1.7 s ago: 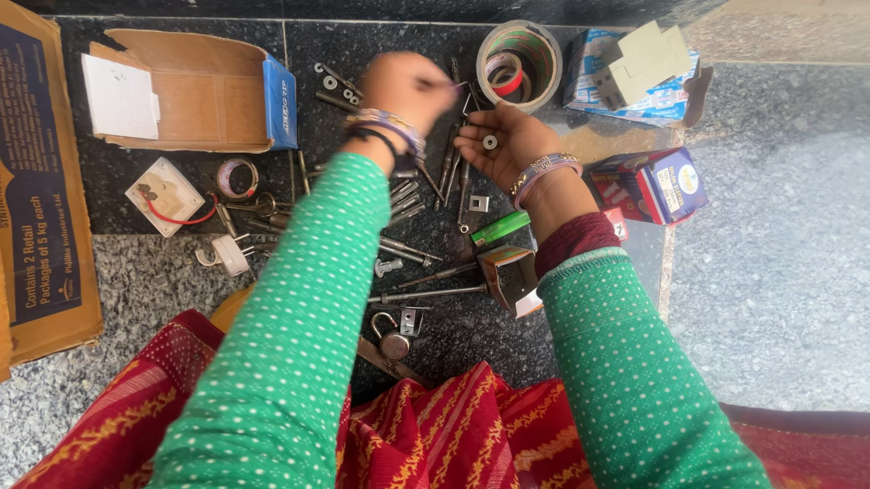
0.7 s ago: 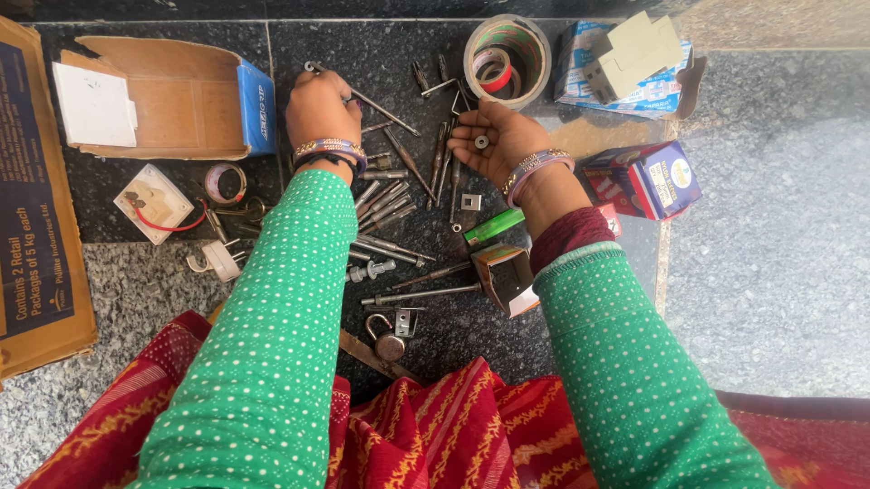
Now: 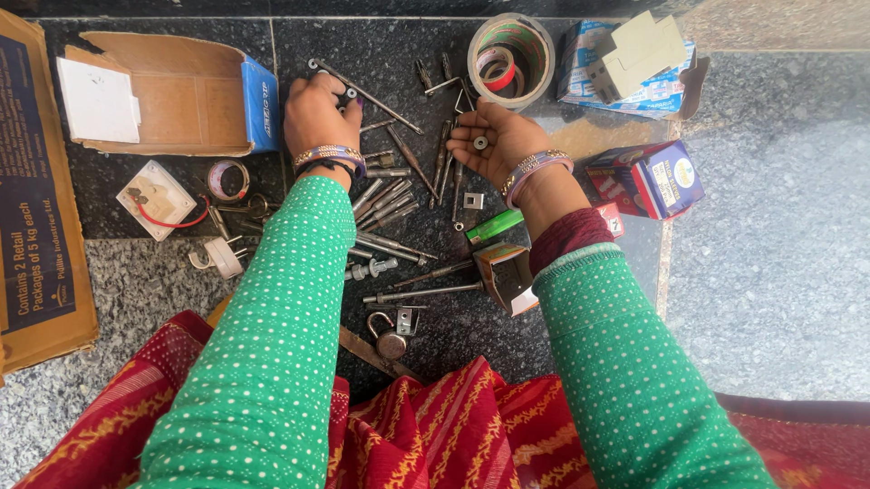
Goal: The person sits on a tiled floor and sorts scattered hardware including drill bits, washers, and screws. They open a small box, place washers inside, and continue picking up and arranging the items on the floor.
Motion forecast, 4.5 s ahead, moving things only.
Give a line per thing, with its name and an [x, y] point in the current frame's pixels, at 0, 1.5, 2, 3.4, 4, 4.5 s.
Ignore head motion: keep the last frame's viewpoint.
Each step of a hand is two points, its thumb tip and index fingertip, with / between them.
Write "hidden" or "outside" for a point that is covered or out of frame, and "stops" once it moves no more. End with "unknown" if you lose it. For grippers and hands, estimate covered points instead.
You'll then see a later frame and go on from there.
metal washer: [480, 143] [467, 144] stops
metal washer: hidden [363, 106] hidden [455, 138] stops
metal washer: [351, 92] hidden hidden hidden [459, 136] [459, 133]
metal washer: [328, 75] [328, 75] [328, 75] [328, 75] [317, 68] [310, 63]
left hand: [355, 106]/[341, 94] [360, 110]/[353, 106] [420, 114]/[415, 108] [427, 104]/[425, 101] [334, 76]/[319, 71] [311, 70]/[297, 47]

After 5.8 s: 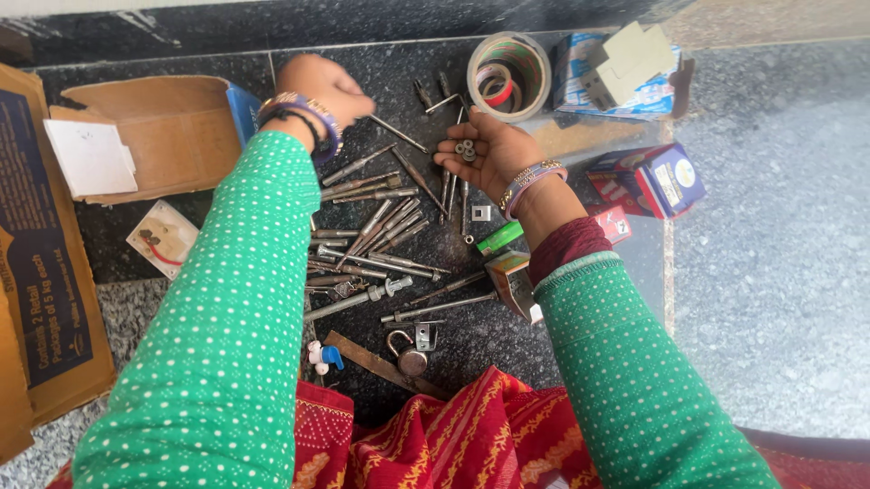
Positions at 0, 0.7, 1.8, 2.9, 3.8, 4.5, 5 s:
left hand: [368, 105]/[359, 101] [534, 160]/[532, 159] [386, 200]/[375, 192] [384, 253]/[397, 245] [394, 241]/[398, 235] [444, 226]/[444, 216] [408, 272]/[409, 255]
right hand: [476, 107]/[453, 132] [546, 129]/[513, 129] [536, 177]/[517, 191] [436, 264]/[423, 259] [438, 247]/[431, 234] [452, 191]/[444, 202] [553, 221]/[552, 247]

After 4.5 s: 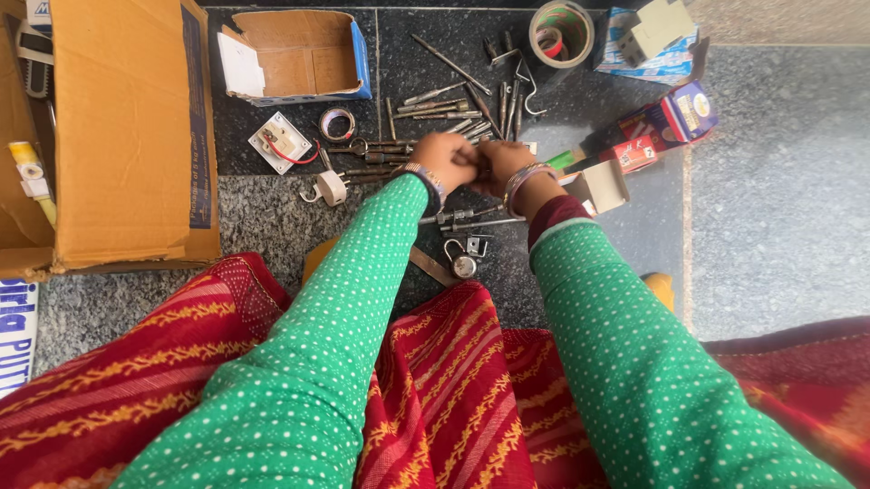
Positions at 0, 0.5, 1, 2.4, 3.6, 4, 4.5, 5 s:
open blue cardboard box: [299, 57] [299, 57] [299, 57] [299, 57] [309, 84] [331, 86] [328, 96] [328, 96]
left hand: [475, 170]/[475, 161] [439, 212]/[441, 196] [436, 227]/[438, 219] [440, 201]/[442, 179] [380, 147]/[365, 120] [398, 151]/[389, 126] [443, 196]/[451, 163] [470, 235]/[476, 203]
right hand: [484, 138]/[476, 150] [579, 158]/[577, 185] [561, 131]/[557, 146] [486, 192]/[489, 183] [487, 200]/[486, 189] [484, 201]/[484, 187] [484, 210]/[486, 198] [496, 201]/[495, 196]

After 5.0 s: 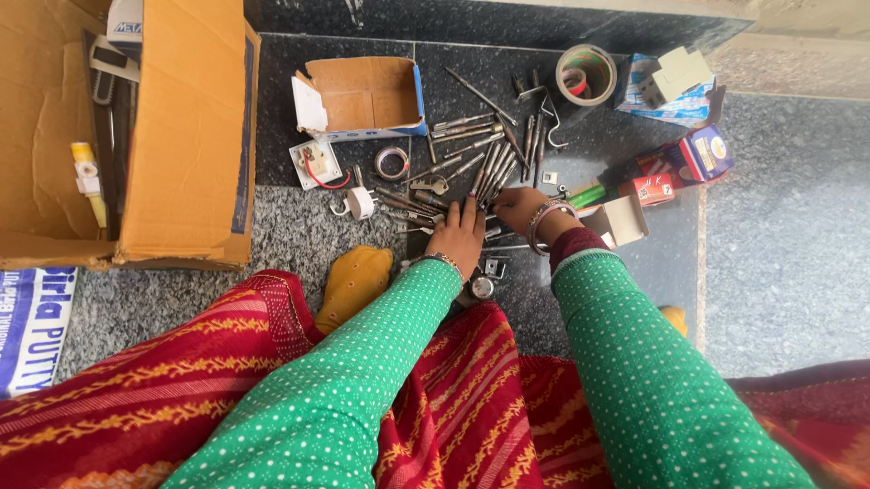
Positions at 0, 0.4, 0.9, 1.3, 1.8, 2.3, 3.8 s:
small brown box with white flaps: [617, 221] [617, 221] [617, 221] [617, 221] [596, 232] [577, 178] [593, 199]
left hand: [472, 240]/[478, 210] [446, 201]/[450, 183] [486, 229]/[487, 227] [484, 272]/[489, 260] [483, 221]/[484, 217] [520, 162]/[521, 162] [529, 158]/[528, 162]
right hand: [498, 209]/[496, 206] [496, 186]/[491, 182] [597, 129]/[592, 133] [654, 189]/[663, 202] [592, 212]/[592, 216] [575, 201]/[576, 210] [575, 204]/[571, 216]

